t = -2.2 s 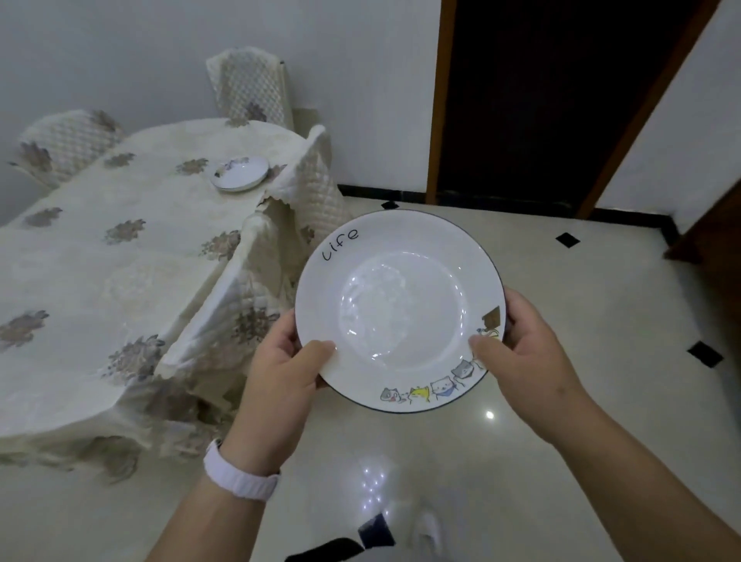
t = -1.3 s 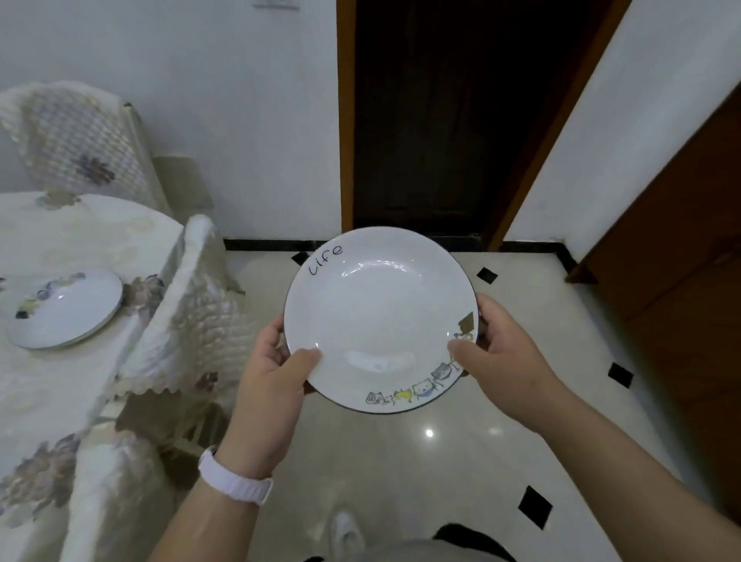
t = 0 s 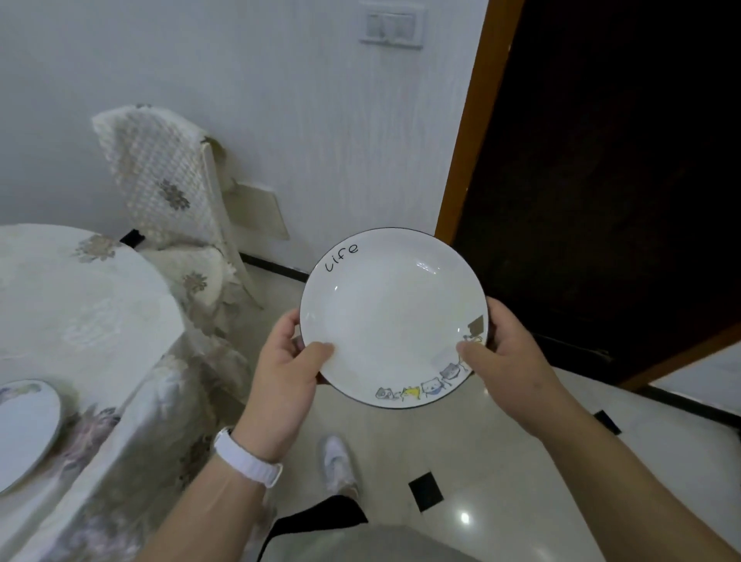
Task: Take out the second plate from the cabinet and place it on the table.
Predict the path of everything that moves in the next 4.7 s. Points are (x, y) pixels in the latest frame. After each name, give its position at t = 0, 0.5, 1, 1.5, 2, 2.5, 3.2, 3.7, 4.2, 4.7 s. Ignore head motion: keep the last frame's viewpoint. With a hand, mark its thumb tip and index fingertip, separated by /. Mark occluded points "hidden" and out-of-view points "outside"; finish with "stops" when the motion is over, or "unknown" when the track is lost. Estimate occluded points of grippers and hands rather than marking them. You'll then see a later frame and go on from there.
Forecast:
white plate with cartoon cats: (394, 317) (323, 193) (268, 142) (222, 114) (134, 127) (35, 137) outside outside outside outside
left hand: (329, 348)/(330, 315) (283, 212)/(279, 189) (237, 161)/(227, 141) (195, 132)/(183, 113) (120, 153)/(96, 143) (19, 166)/outside outside outside outside outside
right hand: (460, 343)/(453, 300) (371, 210)/(360, 182) (312, 151)/(298, 129) (261, 115)/(244, 96) (174, 112)/(147, 104) (76, 121)/(43, 108) outside outside outside outside

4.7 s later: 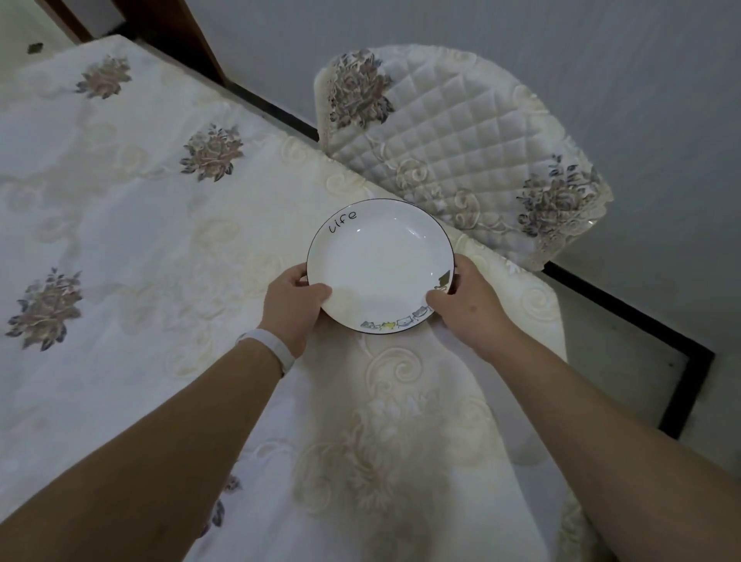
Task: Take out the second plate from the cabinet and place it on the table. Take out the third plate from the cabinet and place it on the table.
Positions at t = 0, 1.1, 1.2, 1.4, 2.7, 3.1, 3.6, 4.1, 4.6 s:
left hand: (326, 294)/(330, 270) outside/(175, 534) outside outside unknown
right hand: (432, 295)/(432, 265) (385, 515)/(386, 429) outside/(332, 493) outside unknown

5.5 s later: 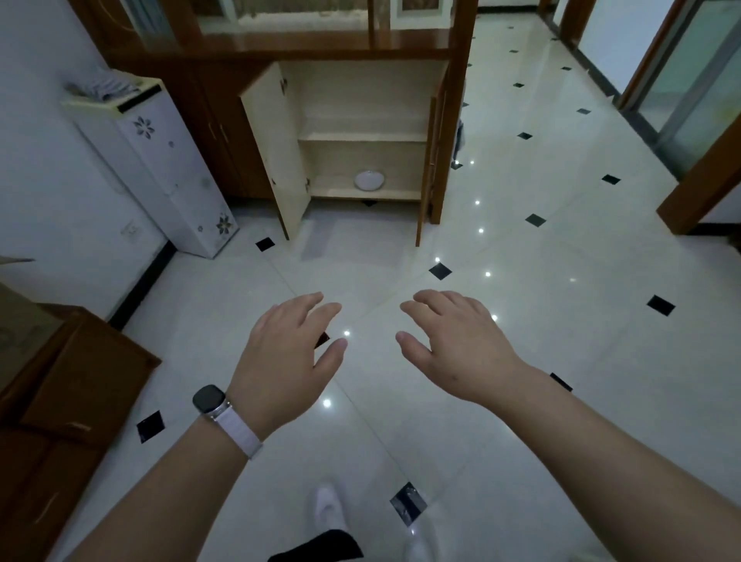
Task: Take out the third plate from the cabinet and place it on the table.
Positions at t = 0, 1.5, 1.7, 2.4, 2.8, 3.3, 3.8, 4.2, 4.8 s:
left hand: (339, 340)/(332, 312) (268, 116)/(268, 115) (285, 106)/(284, 104) (316, 88)/(318, 90) (315, 83)/(318, 86) (330, 94)/(331, 97) (349, 151)/(349, 151) (353, 175)/(353, 174) (356, 180)/(356, 182)
right hand: (403, 334)/(408, 313) (300, 110)/(308, 109) (312, 97)/(320, 99) (333, 76)/(343, 82) (333, 68)/(343, 76) (347, 88)/(355, 95) (361, 145)/(367, 147) (371, 171)/(376, 173) (381, 181)/(386, 184)

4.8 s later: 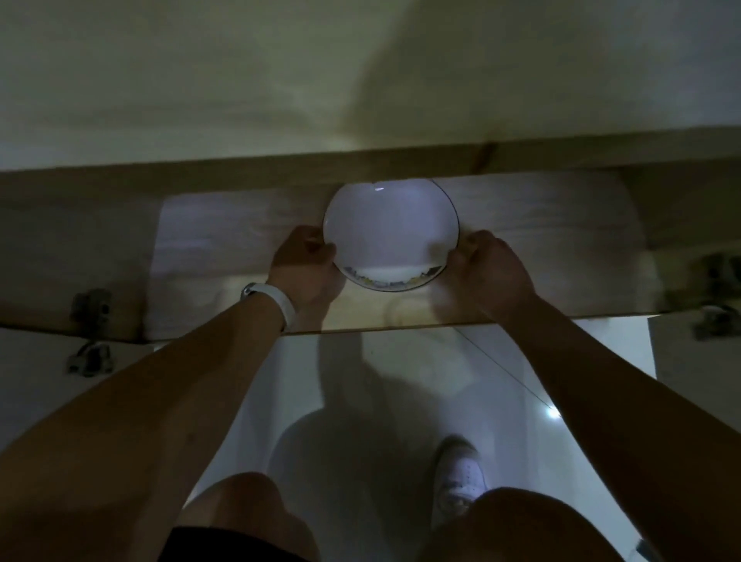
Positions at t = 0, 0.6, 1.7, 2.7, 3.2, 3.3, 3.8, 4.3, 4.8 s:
white plate with cartoon cats: (391, 231) (397, 240) outside hidden hidden hidden hidden hidden hidden
left hand: (333, 247)/(331, 245) (338, 254)/(339, 246) outside unknown
right hand: (454, 251)/(468, 250) (453, 262)/(447, 257) outside unknown

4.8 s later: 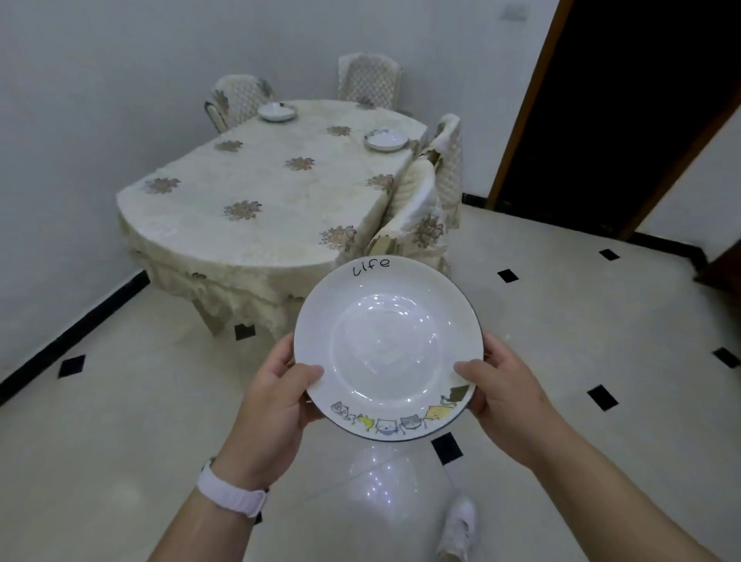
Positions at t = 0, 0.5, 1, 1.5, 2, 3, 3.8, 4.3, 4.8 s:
white plate with cartoon cats: (388, 348) (526, 242) (570, 189) (554, 134) (545, 117) (555, 80) (510, 54) (496, 43) (473, 42)
left hand: (322, 374)/(331, 335) (482, 251)/(492, 223) (537, 191)/(532, 172) (522, 136)/(528, 123) (516, 118)/(522, 106) (533, 82)/(536, 74) (497, 53)/(496, 47) (487, 43)/(485, 37) (470, 44)/(464, 39)
right hand: (455, 371)/(438, 338) (570, 260)/(561, 240) (613, 204)/(599, 193) (584, 151)/(582, 136) (571, 129)/(569, 118) (576, 89)/(574, 79) (525, 62)/(522, 57) (509, 49)/(504, 45) (481, 45)/(476, 42)

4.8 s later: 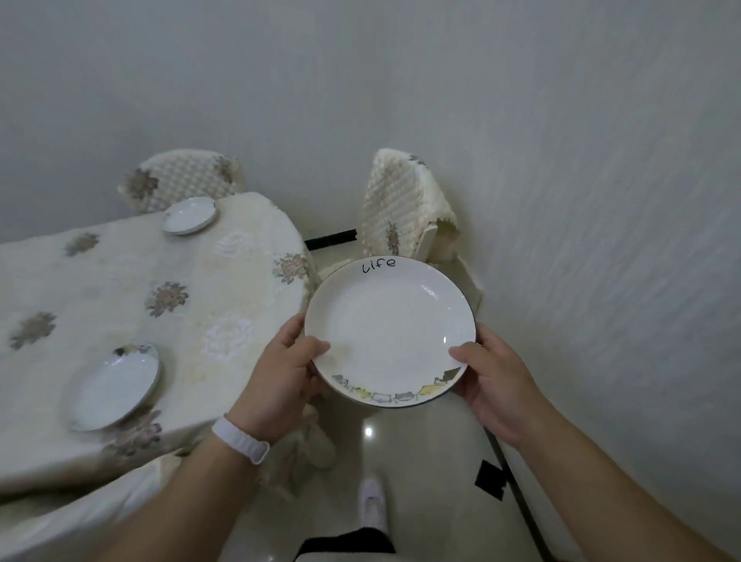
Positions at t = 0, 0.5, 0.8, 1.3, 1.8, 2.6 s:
white plate with cartoon cats: (390, 331) (308, 271) (270, 244) (226, 251) (236, 244) (244, 256)
left hand: (328, 346)/(336, 310) (262, 288)/(264, 264) (228, 258)/(228, 240) (192, 271)/(184, 254) (214, 263)/(204, 252) (224, 277)/(218, 270)
right hand: (448, 353)/(437, 328) (354, 280)/(343, 263) (312, 251)/(302, 238) (268, 252)/(254, 243) (266, 238)/(254, 234) (268, 246)/(266, 243)

